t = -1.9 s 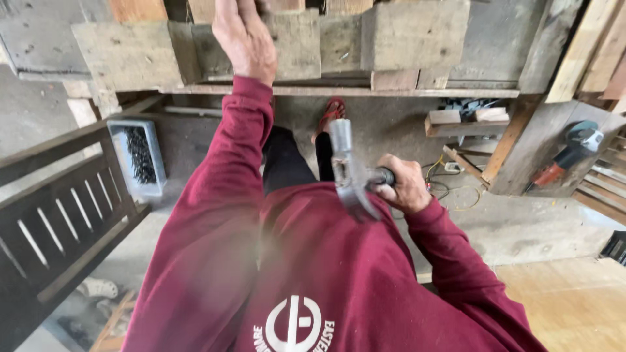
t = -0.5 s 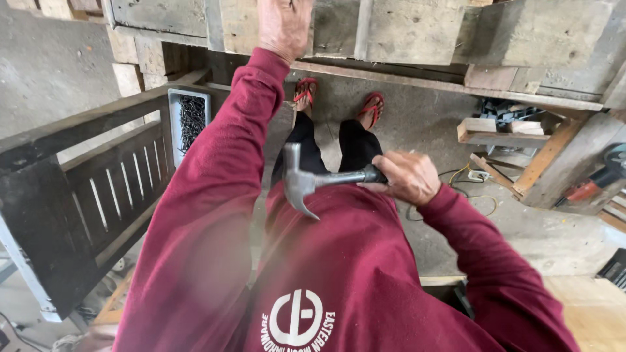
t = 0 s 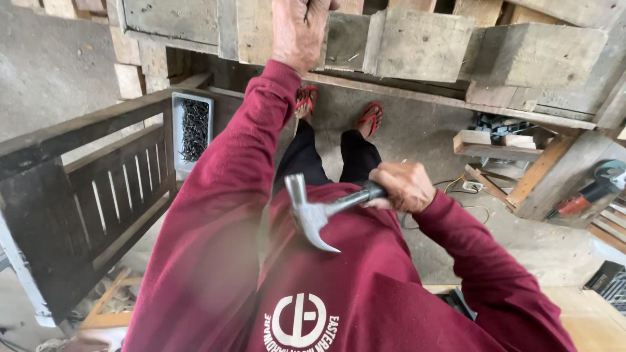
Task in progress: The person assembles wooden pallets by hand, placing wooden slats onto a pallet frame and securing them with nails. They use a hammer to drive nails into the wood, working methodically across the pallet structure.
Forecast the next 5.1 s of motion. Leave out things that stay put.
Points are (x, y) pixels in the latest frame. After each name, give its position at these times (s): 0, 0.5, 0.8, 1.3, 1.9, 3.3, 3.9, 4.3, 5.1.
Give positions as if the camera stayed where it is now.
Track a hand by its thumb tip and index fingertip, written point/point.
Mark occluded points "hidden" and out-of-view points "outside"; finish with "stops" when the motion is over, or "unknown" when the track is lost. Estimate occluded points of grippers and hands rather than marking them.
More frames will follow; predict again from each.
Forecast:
claw hammer with black grip: (342, 203) (361, 163) (375, 112) (369, 107) (359, 107) (363, 116) outside outside outside
long weathered wooden slat: (572, 10) (572, 10) (572, 10) (572, 10) (572, 10) (572, 10) (572, 10) (572, 10) outside
small bunch of dark nails: (307, 12) (305, 4) (312, 11) outside outside (283, 7) (486, 31) (483, 5) hidden
left hand: outside/(329, 7) outside/(327, 2) outside/(331, 3) outside outside (299, 3)/(304, 1) (509, 8)/outside outside outside
right hand: (367, 198)/(380, 178) (369, 174)/(369, 164) (376, 127)/(371, 143) (371, 127)/(365, 143) (362, 136)/(361, 147) (375, 149)/(380, 152) outside (546, 18)/outside (507, 7)/(503, 2)

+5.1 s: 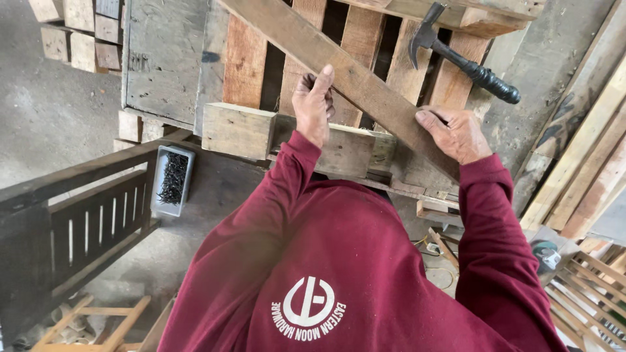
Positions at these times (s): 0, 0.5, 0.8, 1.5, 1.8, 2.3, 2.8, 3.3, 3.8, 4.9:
claw hammer with black grip: (456, 59) (456, 59) hidden hidden hidden hidden hidden hidden hidden (492, 58)
long weathered wooden slat: (337, 73) (394, 93) (375, 107) (338, 136) (341, 135) (349, 133) (348, 138) (343, 140) (331, 127) (363, 132)
small bunch of dark nails: hidden hidden hidden hidden hidden hidden hidden hidden (435, 169) (482, 165)
steel nail: hidden hidden hidden hidden hidden hidden hidden hidden (439, 154) (483, 162)
right hand: (421, 117)/(420, 110) (394, 124)/(370, 117) (407, 158)/(397, 150) (482, 175)/(482, 166) (482, 180)/(477, 179) (474, 182)/(470, 176) (475, 181)/(470, 179) (472, 179)/(468, 177) (468, 176)/(465, 172) (480, 82)/(503, 68)

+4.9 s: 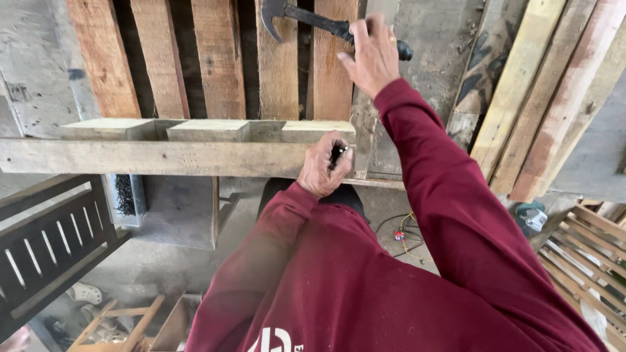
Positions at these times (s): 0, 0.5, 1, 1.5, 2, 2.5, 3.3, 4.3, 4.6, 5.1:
claw hammer with black grip: (328, 24) (373, 77) (392, 248) (366, 263) (357, 252) (351, 234) outside (349, 211) (337, 212) (341, 219)
long weathered wooden slat: (176, 158) (175, 151) (201, 178) (201, 178) (201, 178) (195, 177) (188, 168) (179, 176) stops
small bunch of dark nails: (336, 154) (334, 139) (327, 150) (328, 160) (335, 173) (337, 141) (326, 118) (291, 142) (291, 148) (300, 152)
steel nail: (344, 149) (343, 135) (346, 149) (349, 163) (352, 175) (351, 168) hidden hidden hidden hidden
steel nail: hidden hidden hidden hidden hidden hidden hidden (305, 140) (308, 149) (314, 155)
left hand: (349, 153)/(345, 146) (347, 141)/(342, 135) (328, 132)/(328, 131) (348, 175)/(352, 171) (351, 183)/(355, 177) (334, 140)/(346, 132) (326, 124)/(333, 109) (313, 148)/(307, 139) (314, 157)/(313, 148) (318, 163)/(317, 146)
right hand: (342, 52)/(356, 29) (373, 101)/(375, 93) (364, 261)/(371, 255) (324, 282)/(336, 271) (328, 277)/(331, 266) (337, 263)/(337, 261) outside/(427, 343) (327, 243)/(326, 243) (320, 239)/(320, 241) (323, 253)/(326, 252)

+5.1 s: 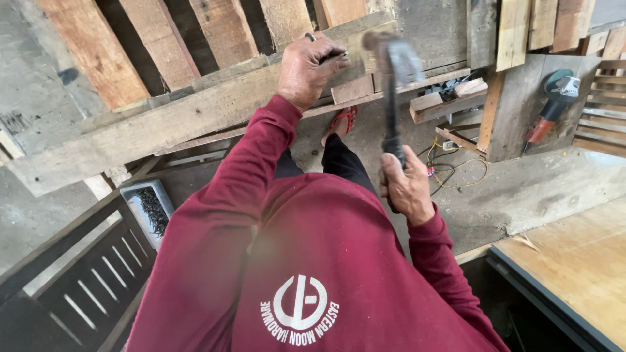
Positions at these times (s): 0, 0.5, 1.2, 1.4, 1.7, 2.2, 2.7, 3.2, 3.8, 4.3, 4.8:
claw hammer with black grip: (391, 112) (376, 122) (378, 116) (380, 123) (538, 176) (592, 206) (454, 101) (387, 113) outside outside outside
long weathered wooden slat: (205, 114) (203, 119) (206, 113) (212, 119) (202, 116) (207, 114) (206, 115) (223, 128) (301, 27) stops
small bunch of dark nails: (328, 58) hidden hidden hidden hidden hidden hidden hidden (306, 47) (321, 155) (304, 208)
left hand: (350, 62)/(344, 43) (257, 129)/(218, 70) (265, 124)/(226, 67) (309, 68)/(293, 45) (298, 43)/(294, 59) (303, 43)/(296, 54) (306, 47)/(296, 45) (303, 54)/(299, 54) (309, 34)/(284, 40) (318, 145)/(314, 147) (303, 206)/(296, 209)
right hand: (385, 153)/(384, 157) (369, 158)/(367, 167) (372, 154)/(367, 162) (371, 157)/(368, 165) (501, 214)/(444, 187) (524, 187)/(490, 165) (414, 148)/(407, 144) (390, 141)/(392, 149) outside (386, 138)/(362, 135) (296, 206)/(277, 208)

